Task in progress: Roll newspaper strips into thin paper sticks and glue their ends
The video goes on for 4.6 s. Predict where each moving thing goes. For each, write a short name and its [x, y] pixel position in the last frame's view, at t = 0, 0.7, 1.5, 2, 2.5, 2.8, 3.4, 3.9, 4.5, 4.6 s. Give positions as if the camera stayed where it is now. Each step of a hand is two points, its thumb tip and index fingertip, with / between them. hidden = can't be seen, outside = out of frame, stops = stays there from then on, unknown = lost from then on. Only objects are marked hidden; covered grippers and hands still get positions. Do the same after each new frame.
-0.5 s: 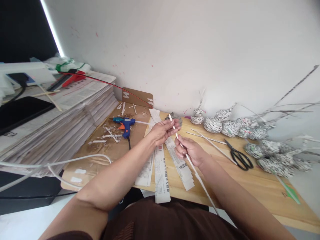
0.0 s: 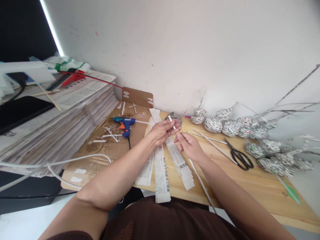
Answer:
long rolled white paper stick: [194, 169] [192, 171] [193, 168] [197, 170] [205, 180] [196, 197] [191, 207] [193, 211] [190, 209] [183, 206]
left hand: [174, 123]/[177, 122] [173, 123]/[176, 121] [174, 123]/[177, 122] [176, 124]/[180, 122] [181, 128]/[184, 127] [172, 144]/[173, 141] [162, 154]/[164, 151] [153, 153]/[155, 149] [150, 152]/[151, 149] [149, 152]/[151, 149]
right hand: [178, 133]/[177, 141] [176, 132]/[174, 140] [176, 132]/[175, 141] [180, 133]/[178, 141] [187, 140]/[183, 150] [175, 157]/[175, 173] [166, 166]/[167, 183] [157, 165]/[158, 174] [153, 167]/[156, 173] [153, 165]/[153, 174]

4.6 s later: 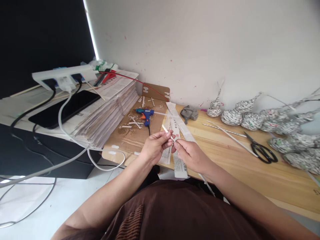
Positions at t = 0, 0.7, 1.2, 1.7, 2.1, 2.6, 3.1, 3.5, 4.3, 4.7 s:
long rolled white paper stick: [202, 176] [196, 175] [187, 171] [182, 168] [177, 164] [175, 164] [177, 161] [171, 160] [164, 154] [165, 159]
blue hot glue gun: [146, 115] [146, 115] [146, 115] [146, 115] [147, 113] [159, 115] [168, 121] [164, 117] [165, 115] [166, 122]
left hand: [172, 134]/[172, 133] [169, 134]/[169, 133] [165, 136]/[165, 136] [153, 135]/[153, 134] [141, 135]/[140, 133] [140, 136]/[139, 135] [144, 132]/[144, 133] [138, 130]/[138, 129] [133, 121]/[132, 120] [139, 129]/[138, 128]
right hand: [175, 144]/[174, 152] [172, 141]/[173, 146] [161, 131]/[164, 134] [154, 121]/[156, 126] [142, 120]/[148, 122] [155, 124]/[155, 123] [166, 129]/[168, 131] [163, 122]/[162, 128] [162, 119]/[162, 125] [161, 130]/[162, 134]

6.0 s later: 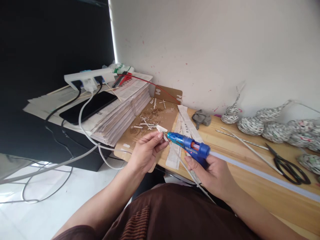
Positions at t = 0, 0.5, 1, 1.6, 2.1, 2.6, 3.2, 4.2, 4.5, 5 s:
long rolled white paper stick: [189, 173] [186, 171] [185, 171] [184, 171] [184, 171] [183, 173] [175, 173] [186, 174] [202, 183] [211, 173]
blue hot glue gun: [193, 147] [194, 147] [192, 147] [192, 147] [191, 147] [191, 144] [167, 117] stops
left hand: [162, 135]/[163, 133] [160, 136]/[161, 134] [160, 136]/[161, 134] [159, 136]/[160, 135] [158, 137]/[159, 135] [157, 137]/[158, 135] [144, 138]/[144, 137] [155, 136]/[157, 135] [165, 139]/[165, 139] [176, 139]/[174, 138]
right hand: [188, 161]/[186, 158] [188, 159]/[186, 155] [186, 159]/[185, 154] [186, 158]/[185, 155] [184, 158]/[185, 157] [183, 155]/[186, 157] [165, 114]/[165, 123] [161, 146]/[163, 156] [173, 146]/[173, 161] [187, 151]/[186, 160]

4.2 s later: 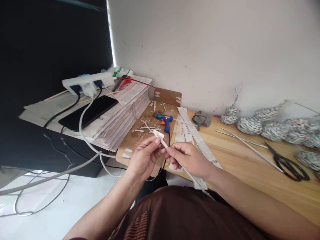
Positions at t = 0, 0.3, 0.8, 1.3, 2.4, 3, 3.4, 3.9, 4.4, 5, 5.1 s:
long rolled white paper stick: [193, 178] [210, 186] [219, 175] [227, 179] [239, 188] [234, 179] [237, 179] [231, 179] [225, 166] [207, 159] [206, 157]
left hand: [160, 140]/[161, 139] [170, 143]/[170, 142] [181, 142]/[178, 141] [187, 145]/[182, 146] [194, 147]/[189, 146] [187, 146]/[185, 138] [186, 145]/[184, 152] [201, 154]/[201, 152] [177, 137]/[179, 138] [206, 158]/[202, 155] [205, 157]/[201, 153]
right hand: [167, 150]/[168, 159] [179, 149]/[179, 164] [193, 154]/[192, 163] [196, 160]/[194, 164] [222, 173]/[211, 180] [233, 174]/[222, 179] [232, 174]/[223, 179] [229, 179]/[228, 189] [238, 173]/[229, 171] [222, 168]/[216, 167] [224, 168]/[218, 168]

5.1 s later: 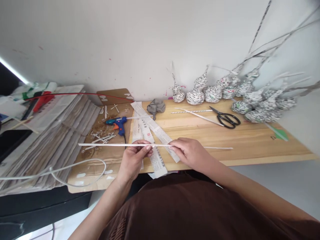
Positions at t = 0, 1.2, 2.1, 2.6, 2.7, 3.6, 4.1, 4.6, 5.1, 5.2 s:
long rolled white paper stick: [155, 145] [149, 147] [94, 154] [93, 154] [94, 153] [104, 152] [103, 152] [100, 154] [96, 159] [97, 159]
blue hot glue gun: [118, 123] [118, 123] [117, 123] [127, 124] [130, 131] [141, 140] [140, 146] [139, 133] [121, 123] [120, 124]
left hand: [152, 146]/[150, 144] [146, 148]/[147, 145] [86, 154]/[91, 152] [85, 153]/[90, 148] [87, 151]/[91, 148] [95, 151]/[100, 147] [94, 151]/[100, 146] [92, 152]/[97, 147] [87, 160]/[92, 156] [87, 159]/[92, 157]
right hand: [172, 148]/[170, 150] [165, 151]/[165, 156] [113, 129]/[122, 128] [122, 137]/[127, 135] [126, 143]/[132, 142] [134, 155]/[137, 149] [135, 160]/[130, 148] [131, 148]/[136, 145] [119, 117]/[118, 130] [118, 117]/[116, 129]

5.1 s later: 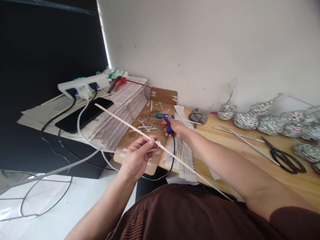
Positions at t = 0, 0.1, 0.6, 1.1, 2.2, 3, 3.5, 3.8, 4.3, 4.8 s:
long rolled white paper stick: [159, 144] [160, 144] [163, 143] [180, 146] [186, 149] [176, 143] [163, 136] [150, 124] [147, 125] [150, 131]
left hand: [154, 141]/[155, 140] [154, 141]/[155, 140] [159, 140]/[160, 138] [177, 143]/[176, 140] [187, 151]/[186, 145] [180, 144]/[177, 142] [173, 142]/[169, 139] [151, 124]/[148, 125] [192, 157]/[200, 151] [193, 155]/[203, 152]
right hand: [169, 115]/[163, 125] [167, 114]/[161, 124] [170, 142]/[176, 149] [191, 155]/[191, 165] [198, 158]/[193, 167] [204, 152]/[191, 163] [207, 161]/[203, 165] [219, 156]/[213, 157] [205, 156]/[200, 155] [209, 157]/[207, 158]

